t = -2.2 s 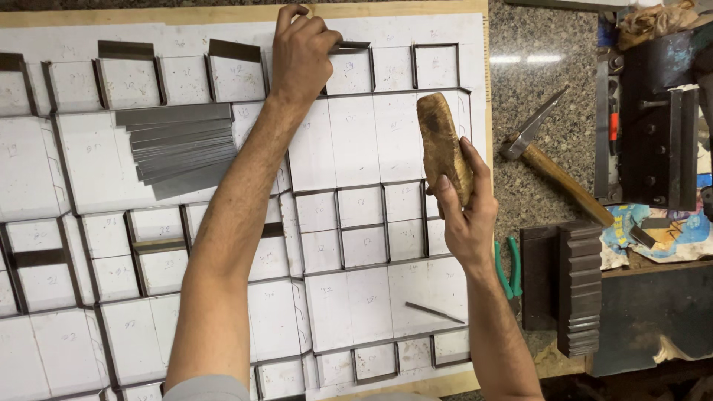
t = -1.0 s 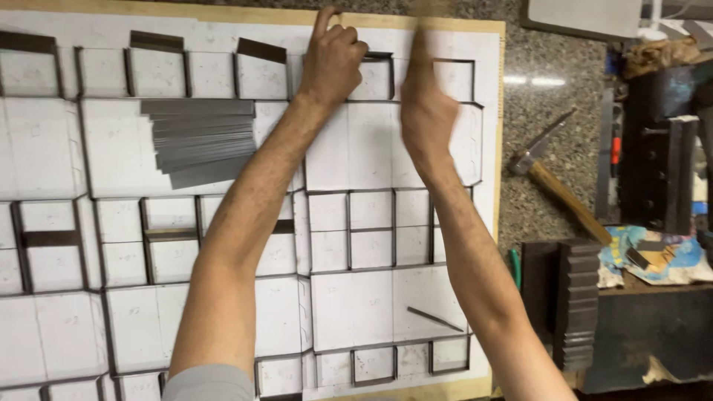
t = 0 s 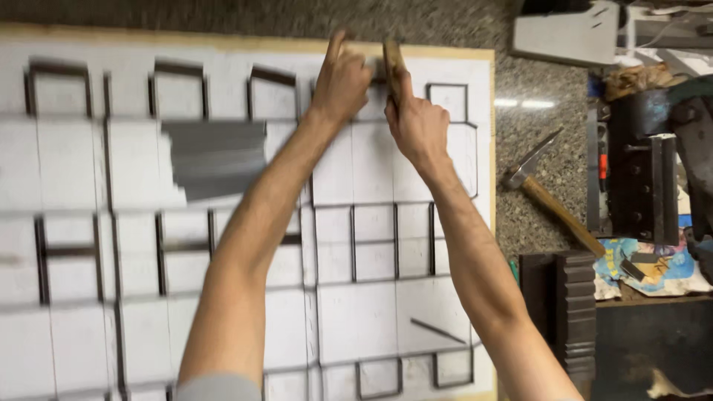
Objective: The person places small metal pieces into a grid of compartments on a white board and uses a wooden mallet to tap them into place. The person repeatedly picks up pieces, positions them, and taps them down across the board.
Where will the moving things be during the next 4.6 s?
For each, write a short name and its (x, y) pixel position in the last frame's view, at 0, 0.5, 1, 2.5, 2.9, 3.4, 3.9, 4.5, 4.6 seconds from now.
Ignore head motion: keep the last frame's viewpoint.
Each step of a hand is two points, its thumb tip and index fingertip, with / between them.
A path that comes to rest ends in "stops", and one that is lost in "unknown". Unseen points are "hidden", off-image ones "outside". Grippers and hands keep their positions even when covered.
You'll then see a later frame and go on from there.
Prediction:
wooden mallet block: (394, 74) (427, 59) (392, 84) (423, 53) (430, 58) (370, 87) (432, 62) (397, 109) (416, 108)
short steel strip: (375, 81) (371, 95) (377, 88) (364, 90) stops
left hand: (355, 87)/(360, 85) (350, 87)/(359, 90) (356, 82)/(364, 85) (283, 107)/(276, 89) (283, 110)/(276, 92) (282, 109)/(276, 92) (282, 109)/(278, 90) (278, 108)/(272, 90) (279, 111)/(273, 94)
right hand: (395, 102)/(409, 64) (407, 91)/(431, 60) (392, 115)/(406, 74) (391, 89)/(415, 59) (389, 97)/(400, 61) (386, 105)/(392, 66) (392, 109)/(398, 83) (403, 127)/(408, 90) (400, 125)/(413, 91)

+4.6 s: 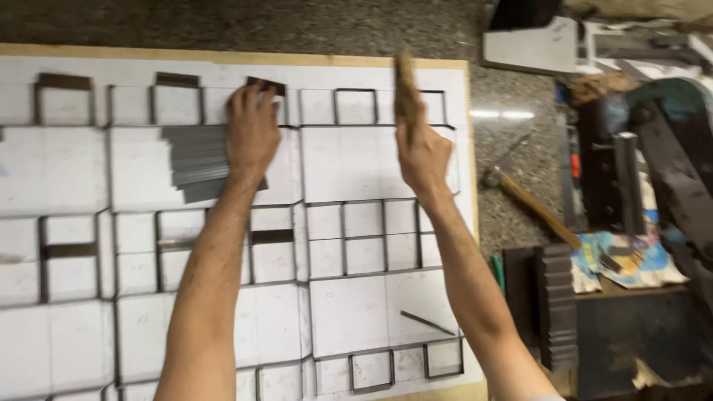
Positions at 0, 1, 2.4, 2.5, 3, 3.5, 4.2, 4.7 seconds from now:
wooden mallet block: (405, 95) (483, 337) outside outside outside outside outside outside
left hand: (276, 101)/(271, 85) (315, 190)/(315, 173) outside/(266, 400) outside outside outside (267, 395)/(276, 400) outside
right hand: (391, 112)/(403, 78) (483, 358)/(494, 331) outside outside outside outside outside outside

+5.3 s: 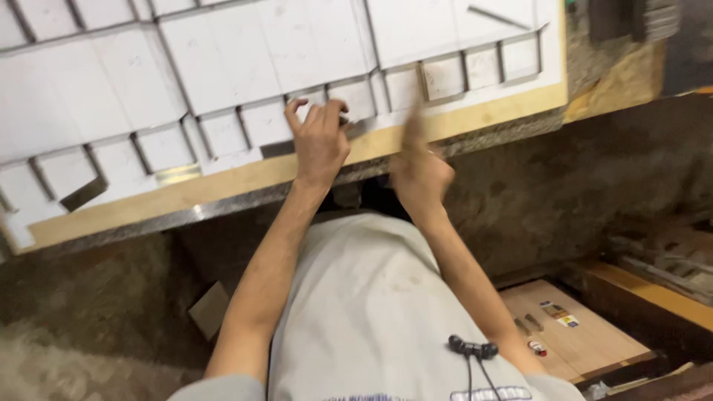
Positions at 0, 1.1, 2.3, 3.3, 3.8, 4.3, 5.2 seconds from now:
wooden mallet block: (414, 139) (347, 113) (498, 96) (434, 126) (402, 147) (435, 114) (403, 58)
left hand: (339, 123)/(342, 113) (285, 126)/(279, 115) (376, 117)/(365, 105) (356, 125)/(345, 111) (323, 174)/(314, 165) (296, 113)/(292, 103) outside
right hand: (381, 148)/(399, 110) (357, 156)/(360, 118) (497, 135)/(519, 97) (450, 156)/(442, 128) (423, 172)/(415, 140) (448, 144)/(448, 105) (413, 76)/(417, 49)

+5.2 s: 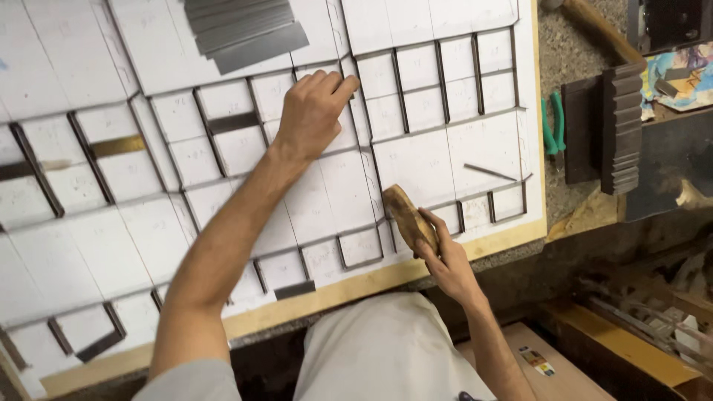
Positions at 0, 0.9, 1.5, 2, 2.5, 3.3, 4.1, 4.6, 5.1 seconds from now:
wooden mallet block: (410, 221) (411, 211) (402, 135) (397, 130) (398, 122) (373, 102) (361, 137) (379, 165) (366, 165)
short steel strip: (340, 96) (335, 122) (336, 121) (334, 117) (334, 116) (330, 119) (340, 122) stops
left hand: (331, 95)/(352, 87) (317, 112)/(331, 115) (313, 110)/(328, 112) (309, 109)/(326, 110) (312, 106)/(326, 109) (313, 104)/(320, 94) (207, 184)/(201, 184) (221, 260)/(219, 260) (241, 274)/(236, 272)
right hand: (419, 242)/(423, 211) (418, 231)/(423, 199) (406, 170)/(425, 126) (402, 162)/(420, 119) (405, 159)/(424, 116) (364, 130)/(377, 94) (360, 162)/(356, 127) (375, 192)/(384, 162) (370, 186)/(371, 159)

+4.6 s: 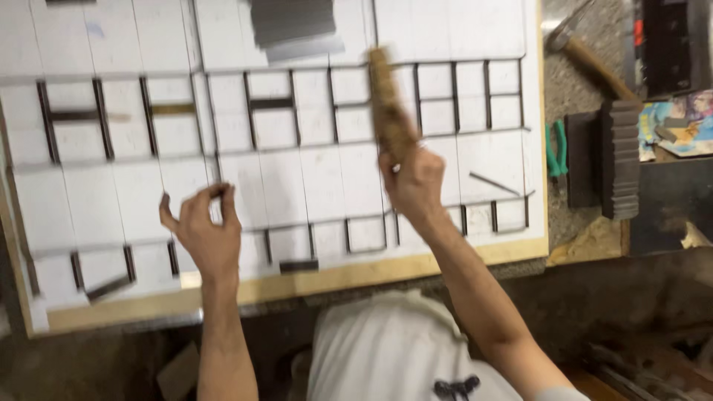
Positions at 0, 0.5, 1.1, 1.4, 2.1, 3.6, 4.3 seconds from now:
wooden mallet block: (390, 106) (377, 120) (392, 128) (413, 116) (389, 118) (427, 23) outside
left hand: (232, 179)/(230, 179) (247, 196)/(243, 194) (259, 175)/(255, 171) (258, 101)/(254, 95) outside outside outside
right hand: (383, 136)/(395, 99) (378, 142)/(382, 114) (393, 141)/(399, 112) (424, 143)/(432, 115) (395, 129)/(402, 104) (423, 46)/(442, 24) outside

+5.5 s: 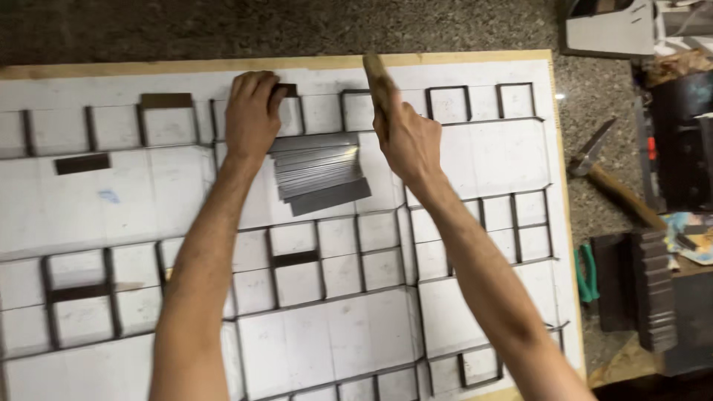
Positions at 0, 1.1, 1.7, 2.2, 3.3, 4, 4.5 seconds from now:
wooden mallet block: (380, 91) (403, 86) (514, 238) outside outside outside outside
left hand: (284, 80)/(279, 70) (281, 87)/(278, 80) (262, 131)/(260, 114) outside outside outside outside
right hand: (387, 110)/(390, 68) (389, 126)/(400, 93) (526, 260)/(532, 238) outside outside outside outside

